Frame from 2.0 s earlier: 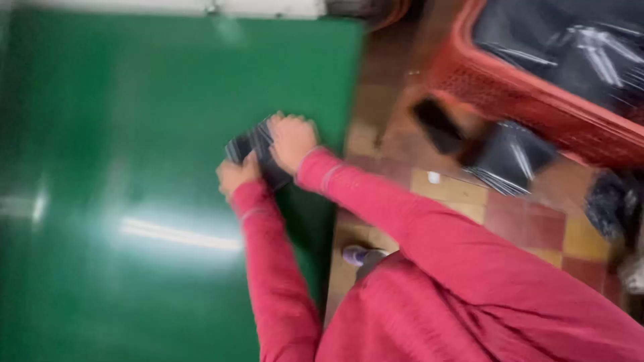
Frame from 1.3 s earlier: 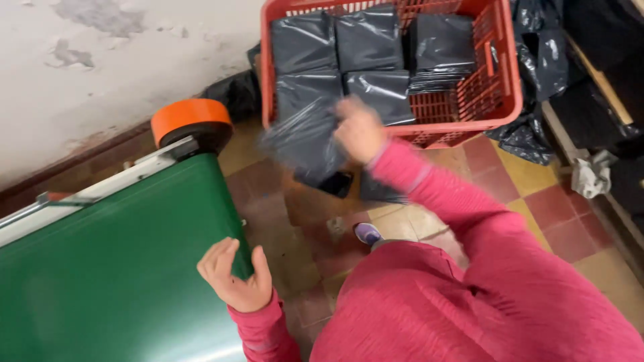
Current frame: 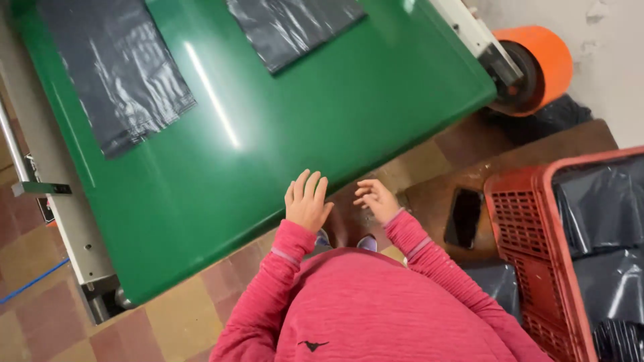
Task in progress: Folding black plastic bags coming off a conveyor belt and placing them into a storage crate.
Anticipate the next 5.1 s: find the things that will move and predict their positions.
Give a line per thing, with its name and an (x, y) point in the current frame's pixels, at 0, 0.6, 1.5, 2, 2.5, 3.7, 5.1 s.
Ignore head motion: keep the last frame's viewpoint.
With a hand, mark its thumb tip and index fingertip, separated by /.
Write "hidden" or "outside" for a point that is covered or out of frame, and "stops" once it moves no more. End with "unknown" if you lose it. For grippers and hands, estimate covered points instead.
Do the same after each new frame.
black plastic bag: (292, 25) (301, 71) (288, 68) (290, 59) (308, 74) (338, 102) (350, 107)
black plastic bag: (116, 65) (116, 65) (116, 65) (116, 65) (116, 65) (116, 65) (139, 153)
left hand: (329, 203)/(324, 179) (335, 172)/(332, 160) (247, 55)/(237, 52) (284, 79)/(286, 68) (238, 87)/(276, 86) (315, 94)/(305, 99) (205, 199)/(202, 196)
right hand: (364, 197)/(359, 185) (387, 192)/(384, 181) (351, 97)/(363, 90) (323, 31)/(325, 13) (364, 90)/(355, 85) (380, 129)/(378, 130) (251, 201)/(235, 179)

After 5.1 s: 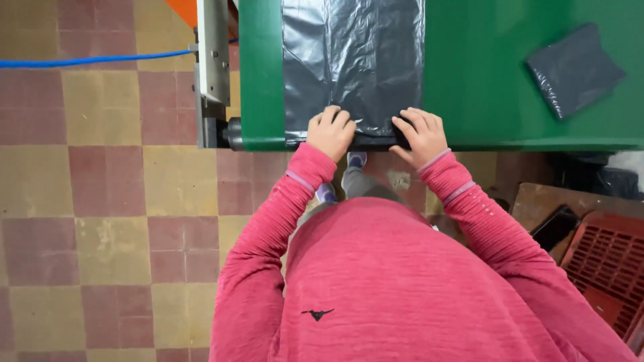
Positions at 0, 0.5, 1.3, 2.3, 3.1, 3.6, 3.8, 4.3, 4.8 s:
black plastic bag: (575, 71) (575, 71) (575, 71) (575, 71) (575, 71) (575, 71) (595, 90) (574, 118) outside
black plastic bag: (353, 60) (365, 48) (350, 59) (359, 51) (380, 81) (453, 99) (532, 89) (502, 87) outside
left hand: (349, 131)/(350, 126) (330, 156)/(331, 136) outside (318, 17)/(298, 3) (376, 48)/(367, 47) (503, 82)/(500, 71) (592, 64)/(580, 54) (569, 95)/(568, 79) outside
right hand: (394, 152)/(396, 122) (410, 149)/(405, 134) outside (432, 58)/(433, 48) (408, 97)/(400, 93) (519, 121)/(544, 125) (601, 105)/(636, 113) (615, 131)/outside outside

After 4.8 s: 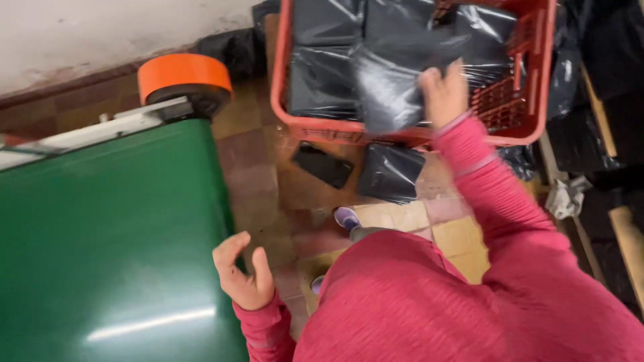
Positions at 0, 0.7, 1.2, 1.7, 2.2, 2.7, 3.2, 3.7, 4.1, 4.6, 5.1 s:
black plastic bag: hidden outside (88, 356) (108, 361) (105, 327) (68, 346) (99, 346) outside (116, 358) (142, 330) outside
left hand: (258, 249)/(241, 240) (255, 267)/(231, 266) (220, 327)/(202, 329) outside outside (122, 320)/(95, 326) outside/(133, 326) (189, 353)/(161, 361) (175, 339)/(179, 333) (141, 320)/(144, 326) outside
right hand: (422, 76)/(429, 69) (401, 46)/(395, 43) (259, 258)/(248, 257) (193, 238)/(177, 233) (145, 261)/(141, 246) (63, 283)/(23, 281) (122, 272)/(113, 282) (163, 296)/(148, 303) (214, 315)/(200, 327) (180, 273)/(178, 271) outside

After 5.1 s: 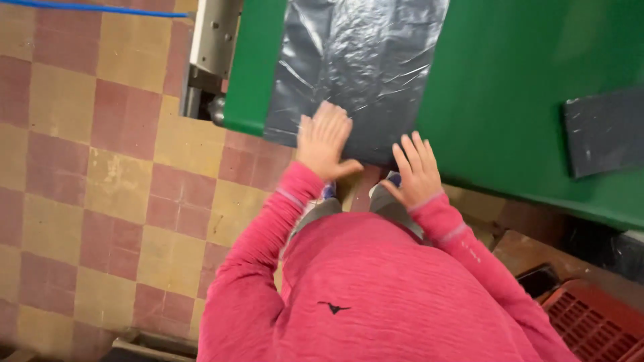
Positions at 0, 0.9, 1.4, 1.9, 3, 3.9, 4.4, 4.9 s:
black plastic bag: (607, 133) (607, 133) (607, 133) (607, 133) (607, 133) (607, 133) outside (643, 280)
black plastic bag: (354, 70) (382, 49) (361, 75) (355, 55) (365, 89) (562, 158) (581, 145) (600, 233)
left hand: (360, 165)/(351, 120) (298, 158)/(302, 150) outside (348, 11)/(346, 8) (340, 55)/(341, 79) (585, 137)/(577, 121) (593, 135)/(596, 107) (616, 238)/(641, 237)
right hand: (385, 176)/(399, 143) (412, 175)/(406, 167) outside outside (368, 124)/(368, 115) (573, 183)/(594, 194) (599, 172)/(634, 181) (609, 242)/outside

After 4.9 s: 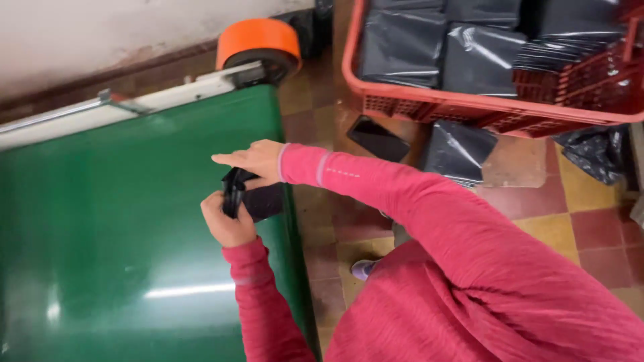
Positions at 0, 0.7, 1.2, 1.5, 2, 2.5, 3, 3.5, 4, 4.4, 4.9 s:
black plastic bag: (250, 196) outside outside hidden hidden hidden hidden hidden hidden hidden hidden
black plastic bag: (247, 194) outside outside hidden hidden hidden hidden hidden hidden hidden hidden
black plastic bag: (148, 198) (148, 198) (148, 198) (148, 198) (209, 206) (237, 190) (239, 187) (238, 203) (257, 203) (246, 201) (269, 182)
left hand: (238, 199)/(224, 196) (362, 132)/(353, 124) (358, 149)/(345, 143) (327, 182)/(306, 179) (291, 237)/(281, 232) (209, 264)/(202, 264) (186, 237)/(184, 240) (246, 209)/(225, 209) (227, 265)/(236, 226) (266, 246)/(243, 252) (255, 205)/(272, 199)
right hand: (250, 185)/(217, 156) outside outside outside (343, 203)/(333, 200) (290, 156)/(273, 148) (258, 149)/(261, 136) (205, 173)/(177, 163) (255, 164)/(247, 170) (279, 174)/(258, 177) (311, 179)/(301, 183)

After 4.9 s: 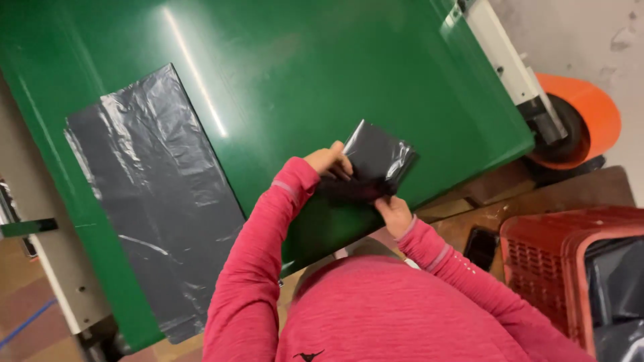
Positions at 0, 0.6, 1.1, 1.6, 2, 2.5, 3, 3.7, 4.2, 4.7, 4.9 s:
black plastic bag: (370, 163) (348, 164) (348, 164) (348, 164) (348, 164) (348, 164) (348, 164) (348, 164) (348, 164) (348, 164) (364, 165)
black plastic bag: (156, 201) (181, 217) (207, 189) (187, 173) (201, 182) (219, 178) (213, 178) (228, 199) (239, 189) (332, 170) (356, 159)
left hand: (342, 153)/(350, 168) (273, 260)/(266, 252) (189, 267)/(186, 261) (168, 285)/(167, 274) (120, 188)/(117, 181) (143, 145)/(128, 139) (97, 171)/(145, 158) (189, 201)/(195, 210) (207, 177)/(193, 177) (311, 167)/(304, 160) (347, 150)/(336, 146)
right hand: (376, 203)/(369, 192) (363, 235)/(364, 231) (259, 263)/(238, 240) (250, 253)/(241, 249) (230, 160)/(233, 152) (215, 128)/(215, 111) (231, 175)/(222, 170) (209, 239)/(198, 232) (255, 201)/(254, 203) (346, 193)/(366, 189) (380, 177)/(400, 172)

